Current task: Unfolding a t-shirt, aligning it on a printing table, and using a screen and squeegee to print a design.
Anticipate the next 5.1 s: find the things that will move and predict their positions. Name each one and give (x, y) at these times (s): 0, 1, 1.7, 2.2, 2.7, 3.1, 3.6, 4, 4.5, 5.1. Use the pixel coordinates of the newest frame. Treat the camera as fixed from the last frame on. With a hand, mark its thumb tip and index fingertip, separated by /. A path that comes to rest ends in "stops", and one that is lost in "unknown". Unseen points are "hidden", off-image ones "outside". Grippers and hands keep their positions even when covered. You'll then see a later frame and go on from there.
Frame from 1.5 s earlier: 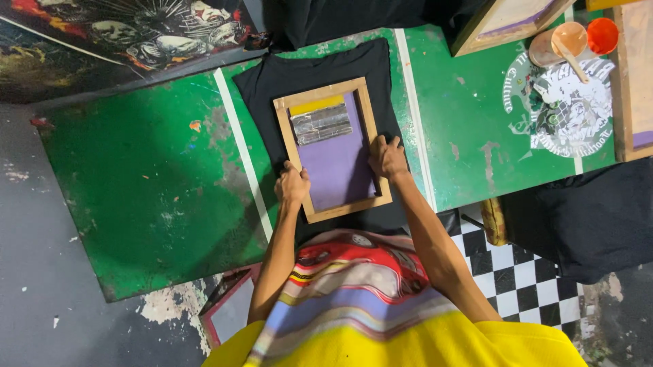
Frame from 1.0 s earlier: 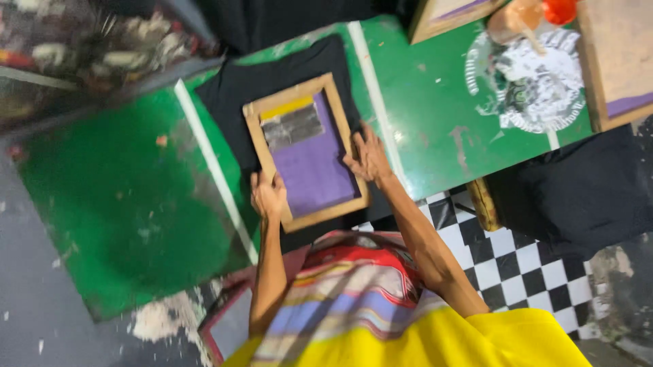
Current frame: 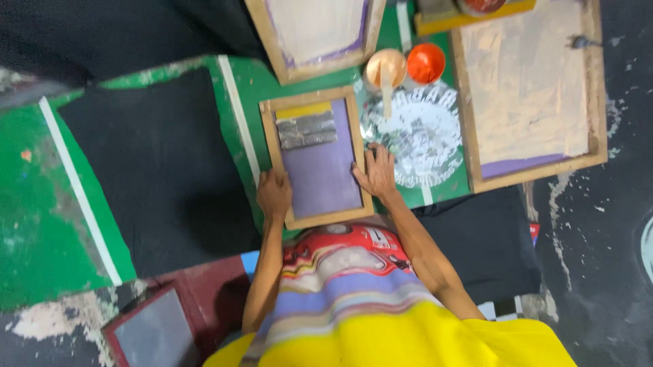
small wooden purple screen with squeegee: (316, 158) (317, 134) stops
plain black t-shirt: (161, 171) (161, 171) (161, 171) (161, 163) (150, 174) (140, 176) (212, 208) (355, 251) (452, 283) (447, 243)
stack of black t-shirts: (485, 243) (485, 243) (485, 243) (485, 243) (485, 243) (485, 243) (485, 243) (485, 243) (485, 243) (469, 242)
left hand: (284, 171)/(278, 178) (275, 173)/(273, 191) (155, 213)/(147, 205) (119, 205)/(101, 202) (122, 207)/(126, 208) (113, 216)/(113, 215) (145, 219)/(133, 216) (285, 222)/(290, 221) (440, 206)/(437, 208) (419, 225)/(421, 216)
right hand: (352, 165)/(365, 158) (330, 160)/(337, 175) (203, 193)/(201, 189) (223, 173)/(239, 169) (193, 197)/(205, 198) (179, 214)/(189, 215) (274, 226)/(274, 219) (418, 302)/(418, 298) (507, 356)/(511, 355) (478, 224)/(495, 225)

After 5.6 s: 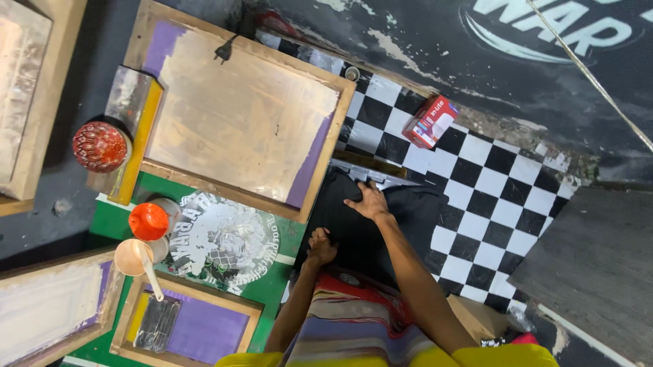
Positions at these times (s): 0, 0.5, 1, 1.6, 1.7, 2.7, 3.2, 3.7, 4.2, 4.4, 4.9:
stack of black t-shirts: (372, 224) (361, 237) (331, 275) outside outside outside outside outside stops
left hand: (332, 249)/(328, 235) (332, 247)/(326, 235) (322, 268)/(326, 266) outside/(287, 354) outside outside outside outside outside outside outside
right hand: (344, 201)/(356, 184) (343, 220)/(356, 204) (316, 345)/(301, 318) outside outside outside outside outside outside outside outside

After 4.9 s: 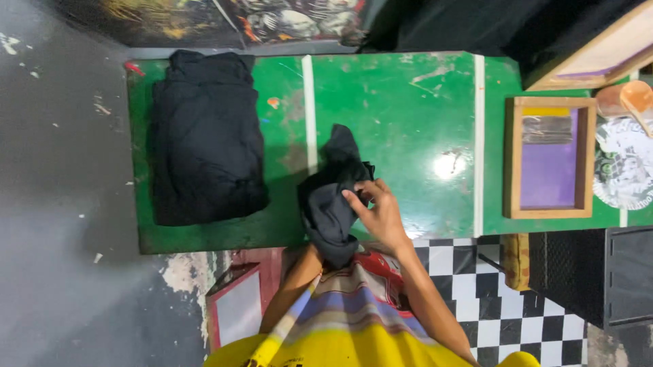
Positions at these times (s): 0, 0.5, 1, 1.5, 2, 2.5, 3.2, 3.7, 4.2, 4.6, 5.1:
black t-shirt with white lettering: (335, 199) (451, 171) (469, 170) (466, 165) (457, 155) (462, 159) (471, 183) (457, 170) (449, 164) (446, 168) (441, 168)
left hand: (326, 210)/(325, 208) (385, 184)/(378, 183) (460, 189)/(460, 178) (438, 156)/(434, 150) (449, 187)/(453, 170) (444, 162)/(455, 157) (495, 152)/(510, 125) (449, 155)/(433, 165) (458, 184)/(449, 178) (466, 162)/(461, 130) (448, 138)/(441, 158)
right hand: (345, 196)/(355, 191) (509, 161)/(512, 148) (470, 170)/(467, 150) (462, 179)/(463, 172) (467, 183)/(483, 194) (464, 174)/(465, 177) (443, 226)/(431, 217) (452, 180)/(452, 163) (463, 179)/(460, 178) (454, 189)/(452, 191) (440, 210)/(449, 215)

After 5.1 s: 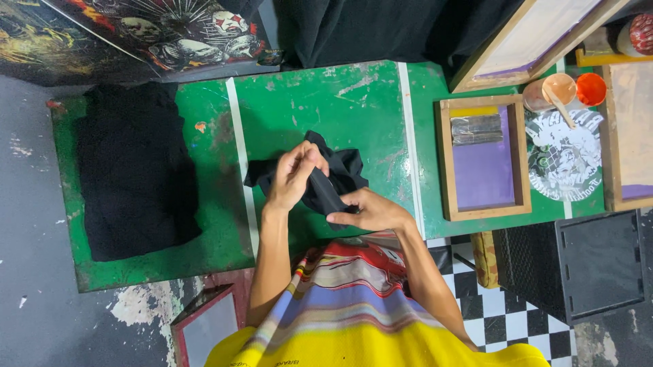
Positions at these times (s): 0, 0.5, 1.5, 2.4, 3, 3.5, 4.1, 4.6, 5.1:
black t-shirt with white lettering: (321, 180) (323, 201) (340, 180) (331, 180) (340, 174) (337, 174) (329, 184) (349, 168) (356, 168)
left hand: (314, 152)/(316, 171) (329, 147)/(335, 143) (339, 186)/(330, 170) (338, 187)/(332, 168) (312, 168)/(312, 166) (326, 183)/(327, 175) (360, 195)/(369, 190) (299, 186)/(311, 180) (316, 184)/(317, 180)
right hand: (330, 220)/(341, 225) (333, 225)/(319, 205) (372, 174)/(363, 169) (354, 194)/(351, 164) (397, 159)/(391, 167) (386, 176)/(387, 168) (349, 195)/(338, 204) (366, 162)/(350, 186) (367, 200)/(356, 214)

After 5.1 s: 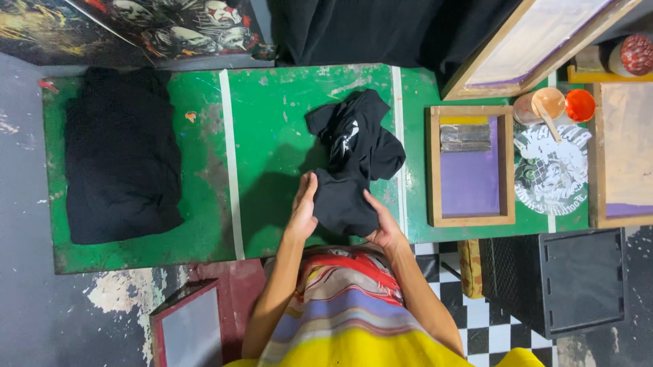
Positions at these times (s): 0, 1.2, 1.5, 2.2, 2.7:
black t-shirt with white lettering: (354, 160) (362, 152) (364, 150) (359, 154) (360, 156)
left hand: (314, 173)/(315, 171) (353, 204)/(348, 186) (339, 198)/(336, 183) (298, 204)/(304, 202) (295, 211)/(306, 189)
right hand: (364, 192)/(352, 206) (351, 199)/(358, 191) (356, 197)/(364, 191) (379, 198)/(404, 180) (394, 206)/(394, 182)

